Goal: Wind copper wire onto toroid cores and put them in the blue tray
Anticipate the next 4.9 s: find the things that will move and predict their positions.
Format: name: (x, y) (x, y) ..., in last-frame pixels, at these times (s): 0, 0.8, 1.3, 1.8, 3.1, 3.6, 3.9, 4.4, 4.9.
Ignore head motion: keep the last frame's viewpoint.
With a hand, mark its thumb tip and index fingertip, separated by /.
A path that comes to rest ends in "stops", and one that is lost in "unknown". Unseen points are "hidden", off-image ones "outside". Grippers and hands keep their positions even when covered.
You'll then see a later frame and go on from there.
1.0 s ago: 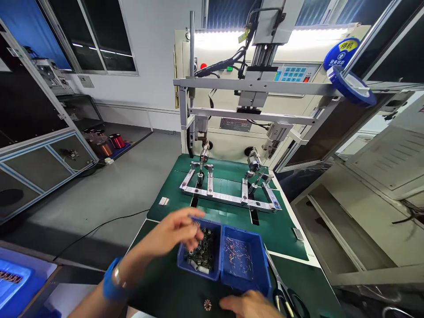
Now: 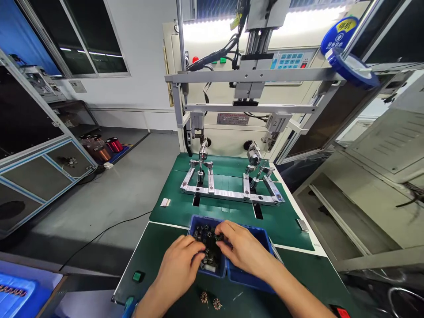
bare dark toroid core: hidden (213, 240) (212, 223) (214, 217) hidden (201, 158) (202, 161) (203, 164) (202, 166)
bare dark toroid core: (218, 238) (259, 162) (257, 168) (257, 170) stops
left hand: (196, 252)/(203, 253) (207, 240)/(208, 235) (211, 223)/(209, 218) (221, 221)/(216, 213) (212, 201)/(214, 197) (201, 156)/(199, 157) (201, 160)/(199, 160) (202, 164)/(201, 165) (199, 166)/(200, 166)
right hand: (221, 242)/(215, 235) (259, 162)/(262, 160) (258, 168)/(261, 168) (255, 169)/(258, 169) (255, 172)/(259, 171) stops

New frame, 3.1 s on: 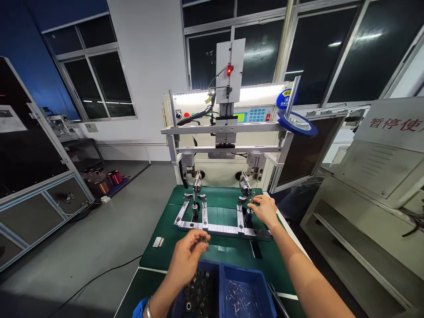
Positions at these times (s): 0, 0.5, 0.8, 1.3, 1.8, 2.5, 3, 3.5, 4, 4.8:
bare dark toroid core: (249, 203) (249, 201) (250, 202) (251, 202) (251, 203) (248, 200) (248, 200) (248, 200) (250, 193) (249, 198)
left hand: (202, 238)/(205, 233) (195, 189)/(193, 190) (195, 192)/(193, 192) (196, 197)/(195, 197) (194, 198)/(195, 199) outside (191, 262)/(195, 263) (197, 190)/(195, 188) (195, 192)/(195, 194) (195, 193)/(194, 193)
right hand: (248, 203)/(251, 201) (248, 203)/(251, 201) (248, 203)/(252, 202) (249, 204)/(252, 202) (249, 204)/(252, 202) outside outside/(207, 317) unknown

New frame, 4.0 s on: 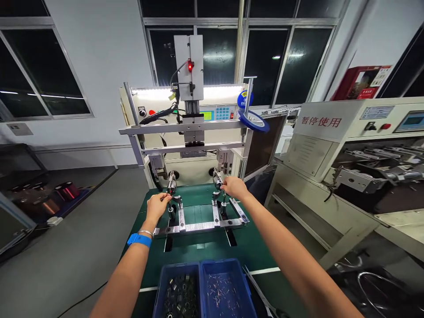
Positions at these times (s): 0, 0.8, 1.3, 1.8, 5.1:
bare dark toroid core: (221, 187) (221, 192) (221, 196) (221, 194) hidden
right hand: (220, 186)/(223, 187) (221, 193)/(225, 194) (220, 196)/(222, 196) (220, 195)/(223, 195) outside

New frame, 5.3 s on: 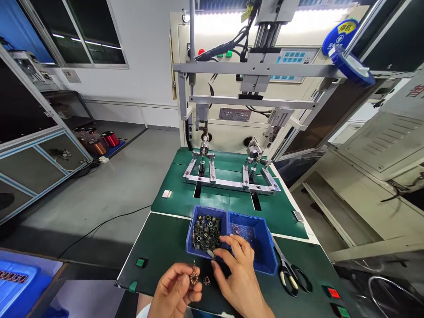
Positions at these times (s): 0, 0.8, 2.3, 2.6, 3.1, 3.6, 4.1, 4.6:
copper-wound toroid core: (194, 279) (218, 300) (222, 310) (222, 316) outside outside outside outside
left hand: (192, 275)/(192, 273) (214, 298)/(212, 290) (217, 305)/(225, 294) (220, 308)/(225, 301) (224, 317)/(232, 317) outside/(221, 309) outside/(224, 302) outside/(238, 305)
right hand: (218, 261)/(214, 256) (229, 311)/(218, 286) (233, 314)/outside outside (236, 304)/(232, 315) (233, 305)/(229, 313) outside/(226, 313) outside

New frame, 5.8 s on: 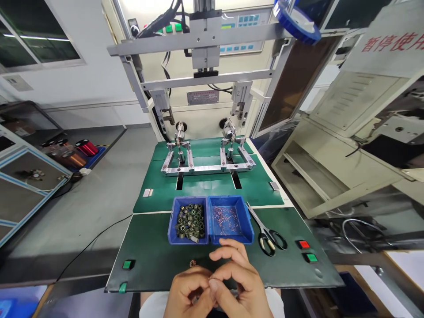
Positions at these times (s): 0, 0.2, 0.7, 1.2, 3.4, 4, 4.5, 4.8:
copper-wound toroid core: hidden hidden (213, 247) (220, 233) hidden (161, 238) stops
copper-wound toroid core: (193, 263) (193, 263) (193, 263) (193, 263) (193, 263) (191, 267) (192, 279) (192, 291)
black-handled scissors: (264, 231) (264, 231) (265, 230) (272, 239) hidden (271, 235) stops
left hand: (218, 286)/(217, 304) (221, 272)/(222, 287) (215, 236)/(215, 244) (225, 223)/(222, 232) (158, 230)/(162, 230) (159, 245)/(158, 240) (191, 280)/(194, 283) (191, 285)/(196, 284)
right hand: (214, 278)/(212, 286) (233, 262)/(231, 257) (270, 238)/(269, 231) (284, 248)/(268, 229) unknown

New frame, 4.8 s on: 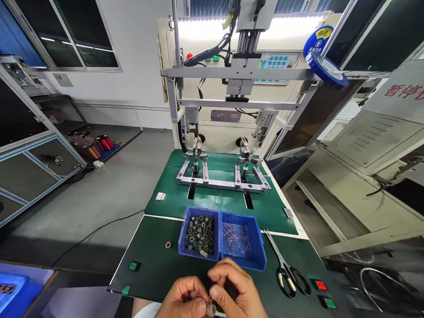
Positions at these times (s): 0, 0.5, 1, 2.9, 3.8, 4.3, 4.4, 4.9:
copper-wound toroid core: (211, 308) (190, 275) (151, 289) hidden hidden outside outside (203, 291)
small flat gray tool: (221, 314) (200, 298) hidden hidden hidden hidden outside (201, 258)
left hand: (203, 302)/(203, 304) (190, 275)/(193, 277) (148, 286)/(149, 283) unknown
right hand: (213, 288)/(210, 290) (211, 270)/(208, 275) outside unknown

